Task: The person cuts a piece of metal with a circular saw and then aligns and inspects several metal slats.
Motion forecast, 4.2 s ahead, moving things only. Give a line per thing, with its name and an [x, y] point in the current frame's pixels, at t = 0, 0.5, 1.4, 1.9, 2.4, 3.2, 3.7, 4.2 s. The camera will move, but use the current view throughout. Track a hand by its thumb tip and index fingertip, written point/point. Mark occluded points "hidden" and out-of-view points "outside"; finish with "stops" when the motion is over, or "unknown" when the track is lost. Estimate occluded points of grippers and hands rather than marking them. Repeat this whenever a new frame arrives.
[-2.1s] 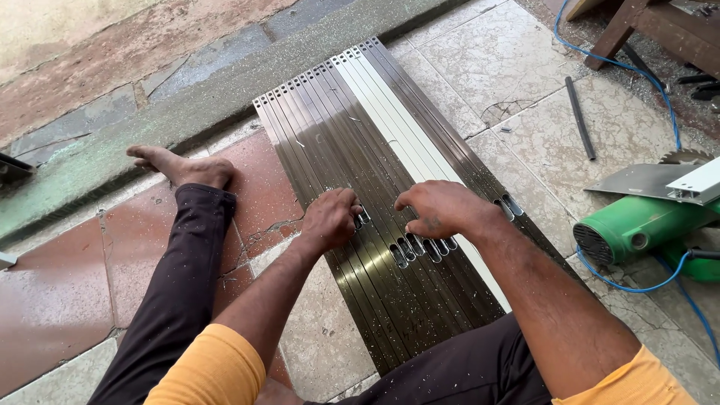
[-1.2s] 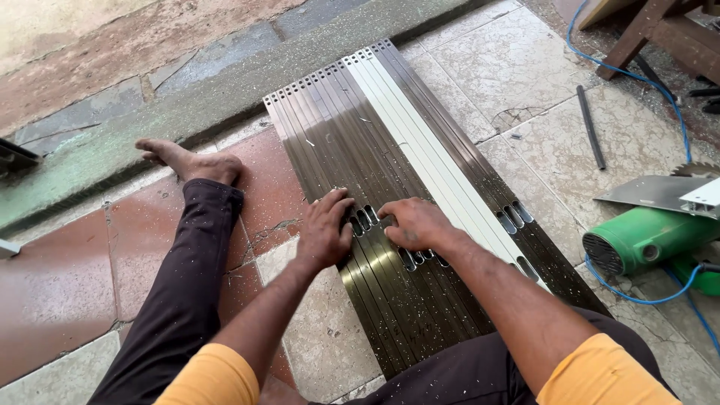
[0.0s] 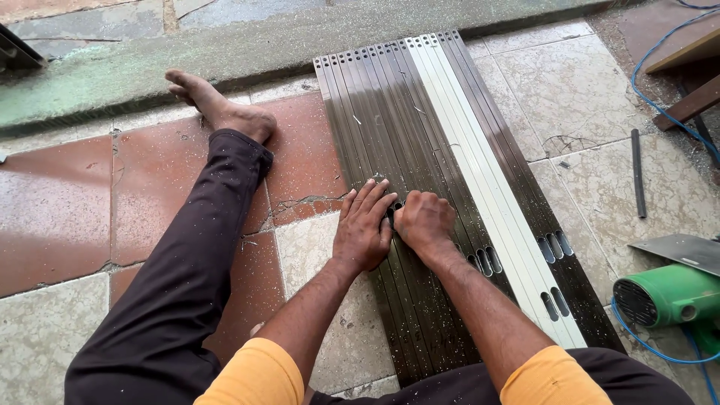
left hand: [385, 221]/[393, 193] [385, 221]/[394, 193] [386, 220]/[392, 193] [383, 219]/[391, 190] [387, 227]/[405, 210] [410, 216]/[410, 213] [408, 210]/[403, 207] [391, 225]/[411, 213]
right hand: [405, 209]/[414, 213] [411, 211]/[416, 208] [405, 207]/[414, 209] [456, 173]/[452, 181] [438, 196]/[434, 188] stops

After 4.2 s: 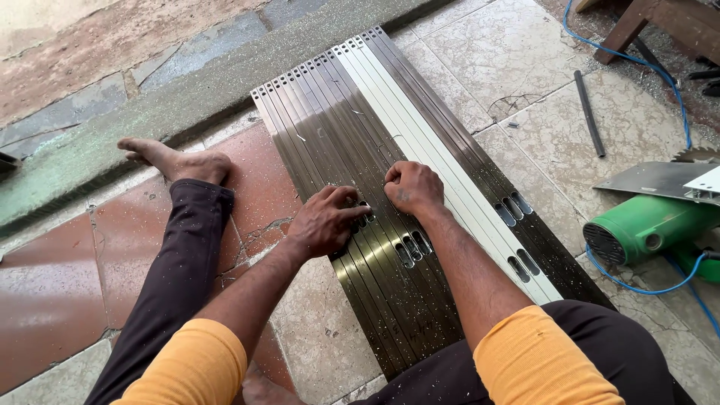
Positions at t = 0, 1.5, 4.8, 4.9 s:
bundle of brown and white metal slats: [428, 232] [428, 232] [451, 234] [455, 232]
left hand: [351, 225]/[368, 209] [370, 194]/[363, 195] [396, 317]/[351, 275] [394, 316]/[349, 274]

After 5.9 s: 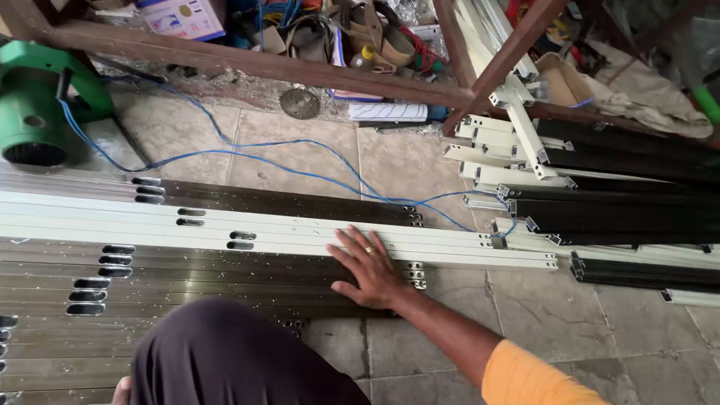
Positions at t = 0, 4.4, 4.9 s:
bundle of brown and white metal slats: [124, 270] [102, 321] [102, 321]
left hand: [169, 344]/[120, 348] [266, 403]/[260, 390] outside
right hand: [333, 287]/[330, 246] [304, 397]/[288, 398] [362, 387]/[338, 395]

